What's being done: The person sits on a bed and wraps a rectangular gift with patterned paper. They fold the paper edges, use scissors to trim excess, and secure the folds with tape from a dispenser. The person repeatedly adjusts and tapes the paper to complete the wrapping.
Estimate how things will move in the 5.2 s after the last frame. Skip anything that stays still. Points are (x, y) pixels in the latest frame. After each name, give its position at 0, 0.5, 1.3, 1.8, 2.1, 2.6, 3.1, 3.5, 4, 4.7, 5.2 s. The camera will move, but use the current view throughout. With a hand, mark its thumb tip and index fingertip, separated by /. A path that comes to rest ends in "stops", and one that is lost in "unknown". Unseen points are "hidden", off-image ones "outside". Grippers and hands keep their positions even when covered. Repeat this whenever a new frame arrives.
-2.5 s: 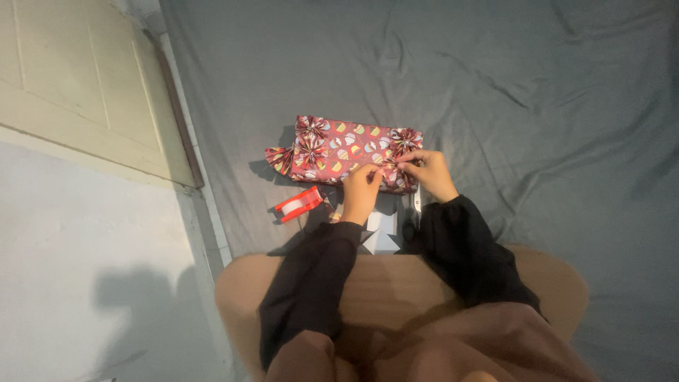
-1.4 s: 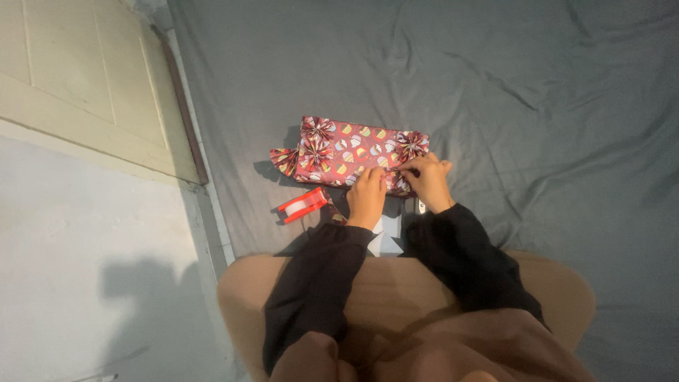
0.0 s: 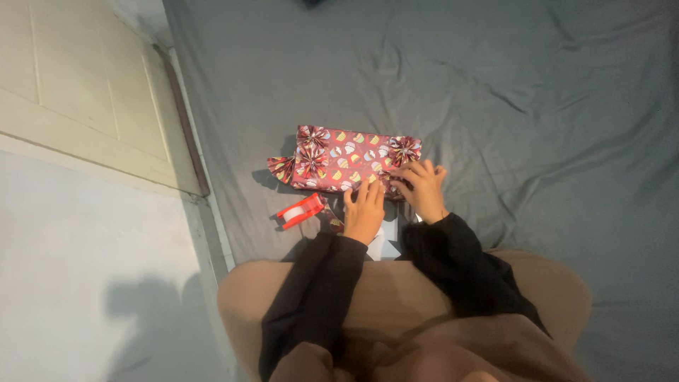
red tape dispenser: (300, 211) (300, 211) (300, 211) (317, 209) (334, 212) (341, 210) (338, 207) (341, 209) (339, 213) (347, 227) (349, 230)
left hand: (378, 204)/(379, 184) (386, 206)/(388, 182) (345, 199)/(342, 182) (321, 220)/(309, 200) (339, 222)/(326, 203) (339, 224)/(331, 203) (335, 216)/(331, 203) (340, 220)/(334, 202) (342, 226)/(333, 204) (347, 230)/(343, 213) (353, 229)/(335, 205)
right hand: (393, 183)/(395, 176) (394, 183)/(397, 176) (418, 188)/(418, 182) (392, 220)/(391, 213) (353, 212)/(352, 201) (356, 215)/(348, 208) (358, 211)/(358, 202) (366, 203)/(365, 193) (371, 197)/(382, 191) (376, 210)/(379, 201) (379, 217)/(380, 212)

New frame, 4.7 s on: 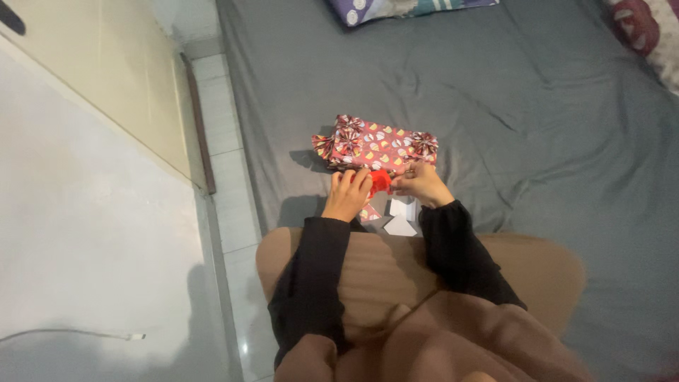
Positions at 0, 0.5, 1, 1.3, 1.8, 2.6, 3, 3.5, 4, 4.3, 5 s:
red tape dispenser: (376, 183) (380, 180) (321, 183) stops
left hand: (368, 197)/(368, 177) (375, 192)/(363, 168) (319, 196)/(310, 174) (386, 175)/(379, 154) (410, 170)/(412, 155) (414, 171)/(412, 164) (411, 171)/(413, 164) (409, 172)/(412, 164) (413, 173)/(412, 166) (413, 173)/(412, 165) (413, 172)/(415, 157)
right hand: (395, 181)/(397, 174) (391, 199)/(392, 195) (433, 171)/(435, 165) (427, 162)/(428, 156) (423, 158)/(426, 152) (417, 164)/(421, 151) (415, 165)/(419, 151) (423, 175)/(415, 162) (422, 176)/(415, 163) (421, 170)/(416, 160) (429, 173)/(420, 164)

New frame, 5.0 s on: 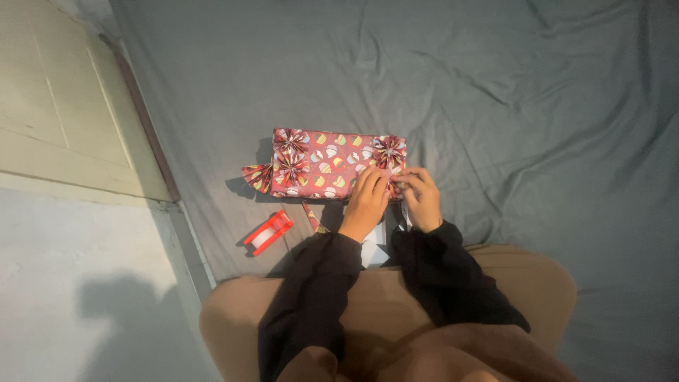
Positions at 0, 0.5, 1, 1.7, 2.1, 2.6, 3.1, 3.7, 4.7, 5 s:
red tape dispenser: (268, 232) (268, 232) (268, 232) (268, 232) (268, 232) (268, 232) (268, 232) (268, 232) (308, 225) (341, 239)
left hand: (387, 192)/(388, 175) (387, 193)/(386, 184) (388, 190)/(388, 179) (383, 188)/(385, 177) (383, 192)/(384, 177) (383, 192)/(386, 179) (381, 193)/(384, 181) (362, 183)/(365, 174) (306, 235)/(298, 215) (341, 248)/(334, 223)
right hand: (407, 187)/(396, 178) (394, 191)/(392, 181) (404, 184)/(398, 177) (396, 190)/(391, 180) (396, 193)/(390, 184) (406, 193)/(398, 179) (399, 190)/(390, 178) (418, 186)/(412, 172) (435, 223)/(436, 216) (376, 226)/(375, 216)

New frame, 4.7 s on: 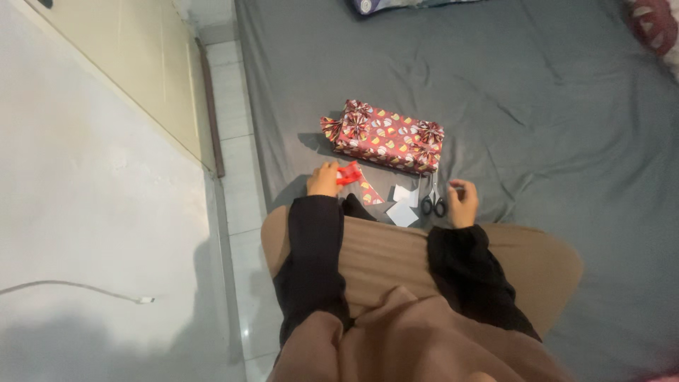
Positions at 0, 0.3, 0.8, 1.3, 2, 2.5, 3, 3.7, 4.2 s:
red tape dispenser: (344, 175) (374, 174) (374, 160) (373, 161) (371, 158) (370, 160) (371, 164) (329, 164) (342, 170)
left hand: (339, 187)/(336, 169) (370, 189)/(369, 164) (368, 180)/(372, 153) (367, 179)/(369, 153) (365, 175)/(366, 151) (364, 180)/(367, 152) (365, 181)/(369, 154) (331, 178)/(324, 163) (345, 184)/(344, 166)
right hand: (449, 186)/(451, 180) (401, 175)/(402, 167) (392, 164)/(396, 161) (391, 167)/(388, 160) (392, 164)/(403, 150) (395, 159)/(410, 151) (402, 160)/(416, 147) (431, 188)/(436, 179) (404, 204)/(406, 196)

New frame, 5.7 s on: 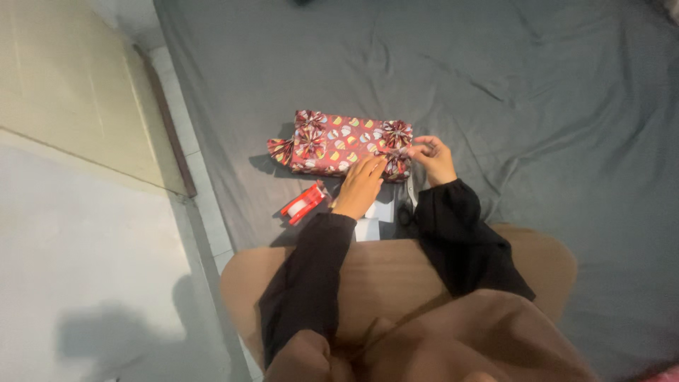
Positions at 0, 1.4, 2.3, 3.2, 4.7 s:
right hand: (413, 152)/(417, 141) (395, 164)/(399, 147) (400, 175)/(394, 162) (412, 177)/(399, 164) (410, 174)/(398, 166)

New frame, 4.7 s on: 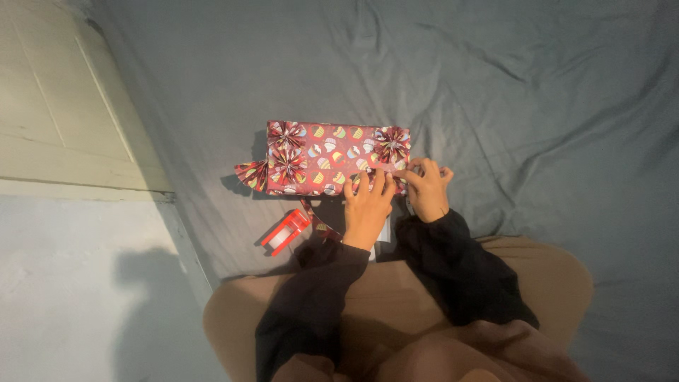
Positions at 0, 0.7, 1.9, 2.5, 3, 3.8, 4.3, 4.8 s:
red tape dispenser: (285, 232) (285, 232) (304, 239) (277, 275) stops
small white paper card: (371, 253) (371, 253) (371, 253) (371, 259) (357, 207) (336, 193) outside (342, 240)
left hand: (385, 200)/(386, 175) (387, 193)/(384, 177) (311, 228)/(300, 207) (365, 238)/(367, 229) (345, 199)/(341, 189) (322, 177)/(324, 169) unknown
right hand: (411, 183)/(396, 175) (410, 184)/(393, 170) (408, 211)/(408, 201) (382, 244)/(378, 232) (369, 188)/(373, 184) (360, 166)/(356, 157) outside (360, 209)/(366, 198)

